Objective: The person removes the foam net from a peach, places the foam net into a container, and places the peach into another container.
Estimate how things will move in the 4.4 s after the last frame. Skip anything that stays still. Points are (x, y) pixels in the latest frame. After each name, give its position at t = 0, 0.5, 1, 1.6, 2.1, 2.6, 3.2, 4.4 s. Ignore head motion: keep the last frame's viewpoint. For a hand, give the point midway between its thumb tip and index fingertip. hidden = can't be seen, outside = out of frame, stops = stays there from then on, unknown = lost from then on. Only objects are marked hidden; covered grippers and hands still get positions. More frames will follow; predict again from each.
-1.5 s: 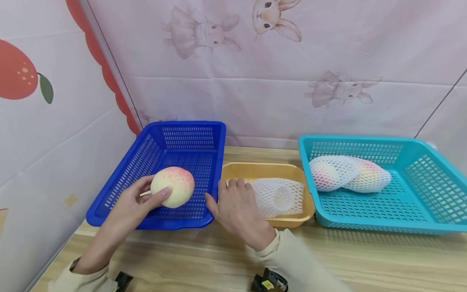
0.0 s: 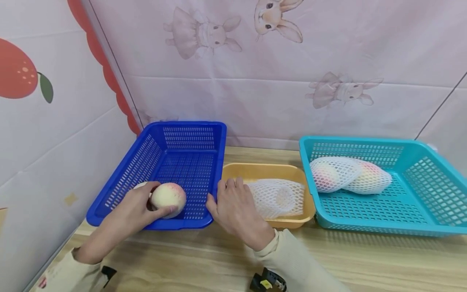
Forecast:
left hand: (166, 197) (165, 202) (167, 202) (164, 198) (163, 195) (172, 192) (218, 181) (312, 198)
right hand: (213, 194) (213, 193) (213, 194) (213, 194) (213, 194) (229, 195) (257, 183) (340, 172)

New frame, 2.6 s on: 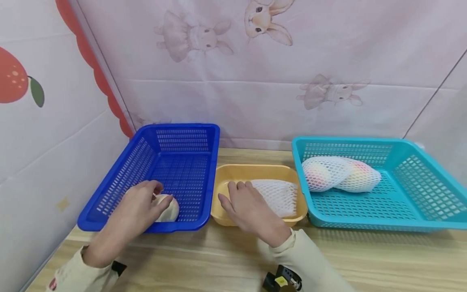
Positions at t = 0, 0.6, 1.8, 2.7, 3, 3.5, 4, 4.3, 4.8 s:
left hand: (165, 194) (211, 182) (305, 197) stops
right hand: (223, 196) (250, 184) (332, 171) (316, 175) (311, 175) (313, 177) stops

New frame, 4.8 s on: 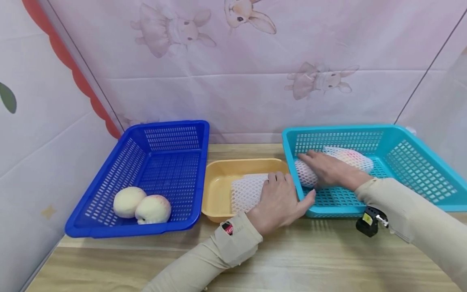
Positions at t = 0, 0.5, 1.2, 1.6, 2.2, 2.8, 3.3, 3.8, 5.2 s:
pale yellow and pink peach: (310, 171) (311, 171) (318, 171) (322, 172) (316, 179) (291, 211) (273, 238) (267, 254) (260, 251)
white foam net: (313, 171) (314, 171) (321, 170) (325, 171) (320, 178) (294, 210) (276, 237) (270, 253) (265, 251)
left hand: (297, 193) (297, 192) (298, 196) (296, 199) (274, 205) (241, 207) (231, 229) (226, 238) (225, 240)
right hand: (301, 171) (304, 171) (313, 171) (316, 171) (309, 180) (284, 209) (268, 236) (259, 252) (264, 249)

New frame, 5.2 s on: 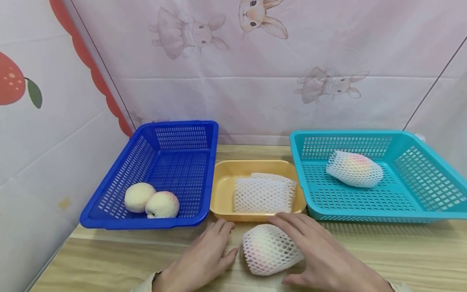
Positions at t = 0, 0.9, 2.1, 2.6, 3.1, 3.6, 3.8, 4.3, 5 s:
pale yellow and pink peach: (266, 249) (266, 249) (269, 245) (272, 226) (278, 207) (274, 195) (271, 195) (268, 197) (259, 188)
white foam net: (271, 249) (271, 249) (272, 245) (274, 226) (280, 207) (277, 195) (274, 195) (271, 198) (270, 188)
left hand: (232, 238) (232, 241) (245, 243) (249, 227) (252, 207) (253, 193) (252, 193) (253, 198) (245, 188)
right hand: (271, 247) (269, 246) (266, 243) (270, 225) (274, 205) (272, 195) (270, 194) (267, 197) (284, 183)

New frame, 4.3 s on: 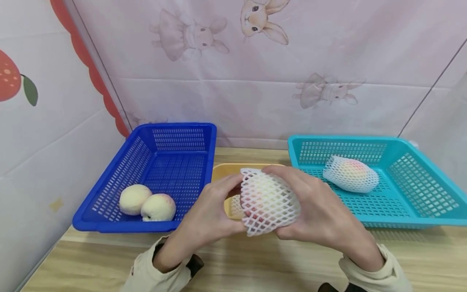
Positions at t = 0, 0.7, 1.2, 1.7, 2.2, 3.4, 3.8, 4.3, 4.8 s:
pale yellow and pink peach: (267, 200) (257, 191) (252, 189) (251, 189) (248, 187) (246, 187) (246, 187) (245, 186) (241, 183)
white foam net: (270, 201) (269, 191) (261, 190) (262, 189) (265, 187) (267, 186) (268, 186) (269, 185) (270, 182)
left hand: (251, 202) (244, 192) (240, 190) (240, 190) (237, 187) stops
right hand: (266, 201) (283, 187) (291, 184) (294, 183) (298, 182) (300, 179) (301, 178) stops

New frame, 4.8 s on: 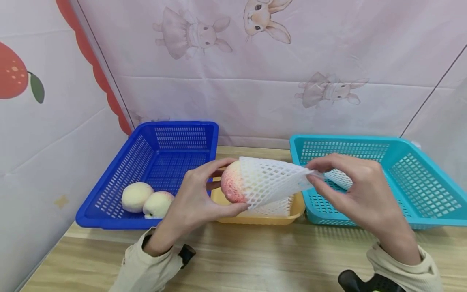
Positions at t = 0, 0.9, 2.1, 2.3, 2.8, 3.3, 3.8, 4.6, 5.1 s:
pale yellow and pink peach: (243, 182) (226, 171) (215, 165) (210, 163) (215, 167) (218, 167) (207, 169) (183, 179) (175, 182)
white foam net: (272, 181) (275, 175) (262, 175) (262, 175) (258, 161) (258, 169) (259, 162) stops
left hand: (240, 183) (222, 172) (208, 166) (204, 164) (210, 166) (213, 168) (203, 169) (181, 179) (173, 181)
right hand: (305, 175) (307, 172) (288, 171) (286, 167) (279, 165) (273, 169) (275, 167) (237, 181) (209, 193)

